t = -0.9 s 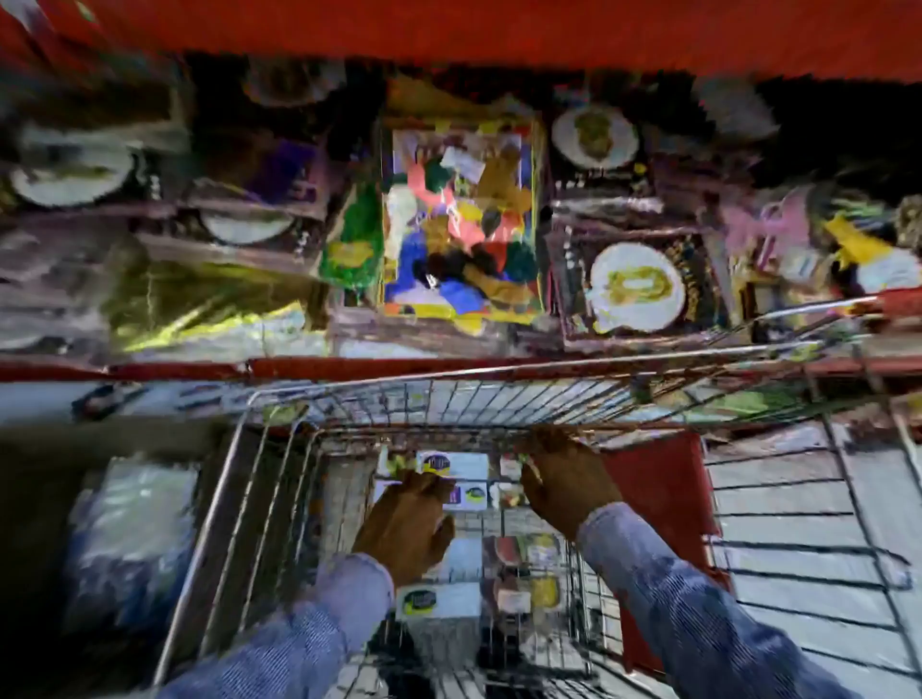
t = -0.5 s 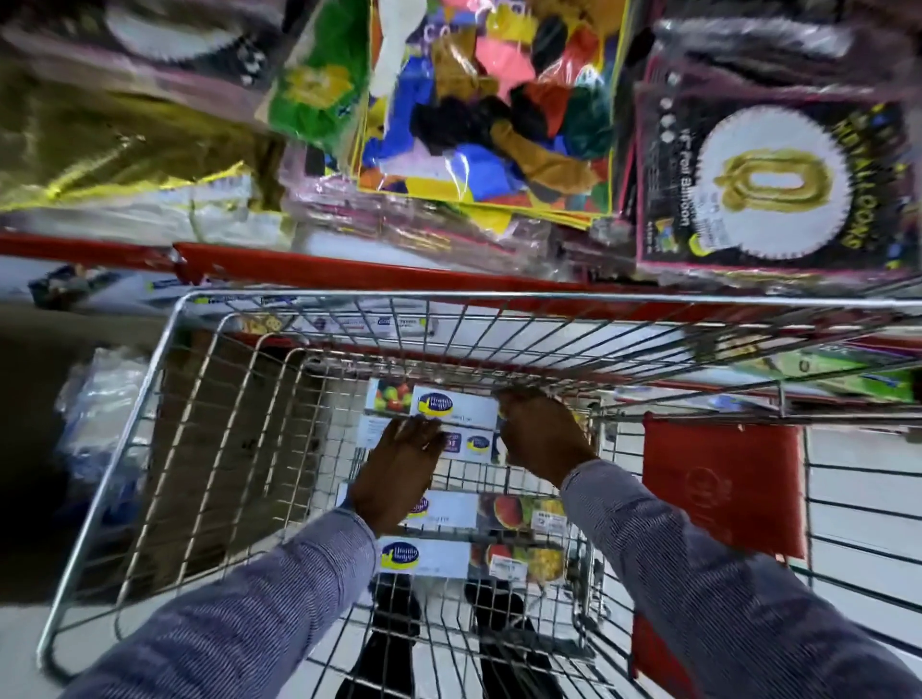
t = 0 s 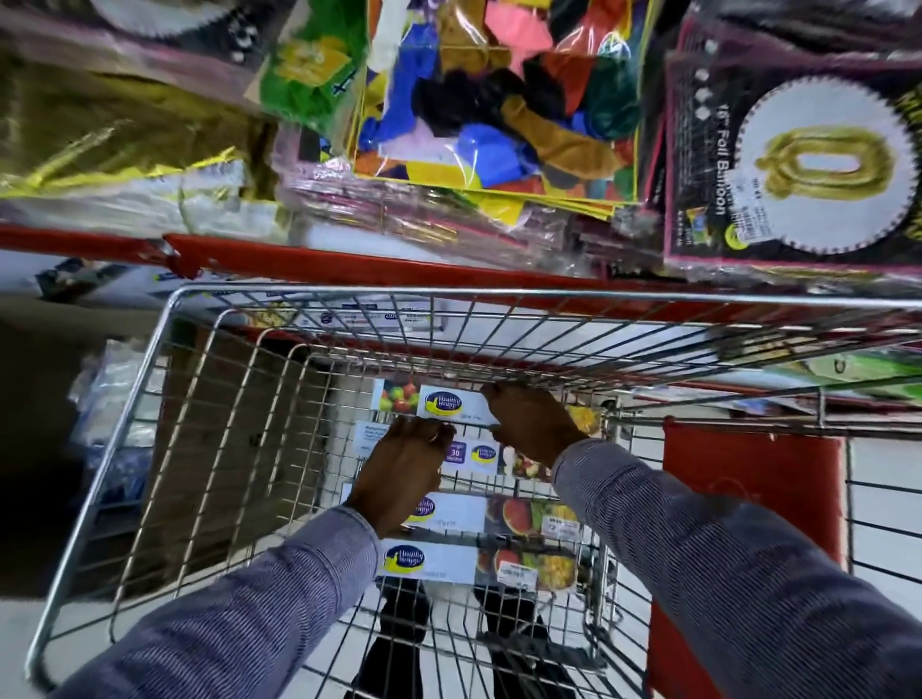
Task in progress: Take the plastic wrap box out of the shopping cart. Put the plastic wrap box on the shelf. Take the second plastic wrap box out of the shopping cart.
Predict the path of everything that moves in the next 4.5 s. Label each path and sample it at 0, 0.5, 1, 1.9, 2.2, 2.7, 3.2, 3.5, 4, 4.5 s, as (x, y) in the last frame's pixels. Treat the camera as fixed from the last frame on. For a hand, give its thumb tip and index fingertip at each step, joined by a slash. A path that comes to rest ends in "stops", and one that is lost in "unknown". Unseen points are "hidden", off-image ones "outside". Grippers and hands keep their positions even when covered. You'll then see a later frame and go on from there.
light blue plastic wrap box with fruit pictures: (483, 408) (472, 350) hidden hidden hidden hidden hidden hidden hidden hidden
light blue 30-meter plastic wrap box: (461, 454) (452, 485) hidden hidden hidden hidden hidden hidden hidden hidden
left hand: (408, 493)/(429, 441) (364, 594)/(401, 473) unknown
right hand: (500, 428)/(490, 385) (488, 399)/(487, 307) unknown

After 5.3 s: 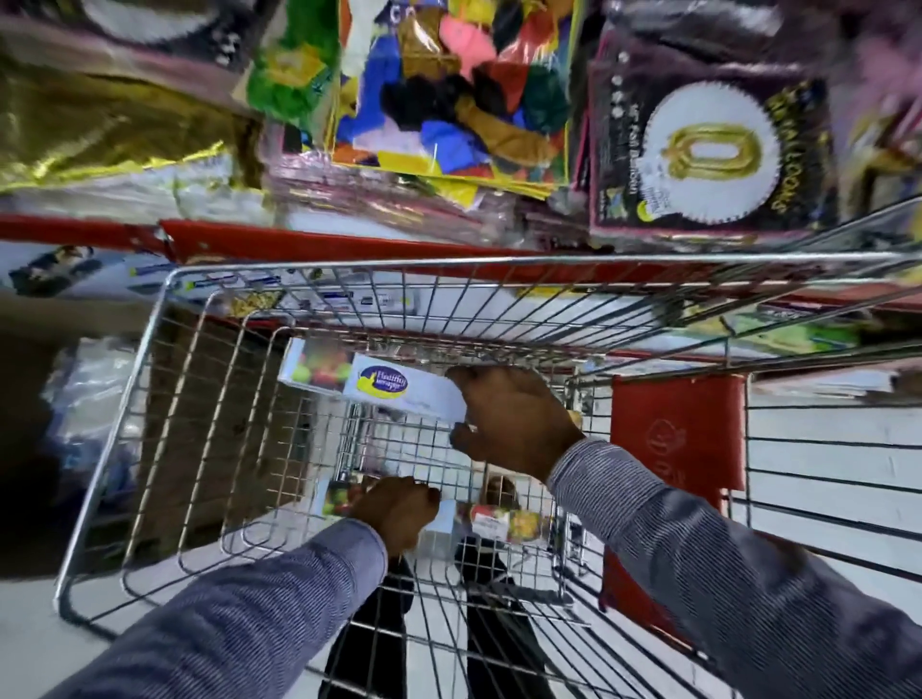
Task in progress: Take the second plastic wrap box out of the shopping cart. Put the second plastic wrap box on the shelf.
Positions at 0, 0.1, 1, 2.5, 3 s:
left hand: (402, 517)/(415, 501) (408, 511)/(424, 481) unknown
right hand: (453, 423)/(451, 376) (445, 412)/(442, 357) unknown

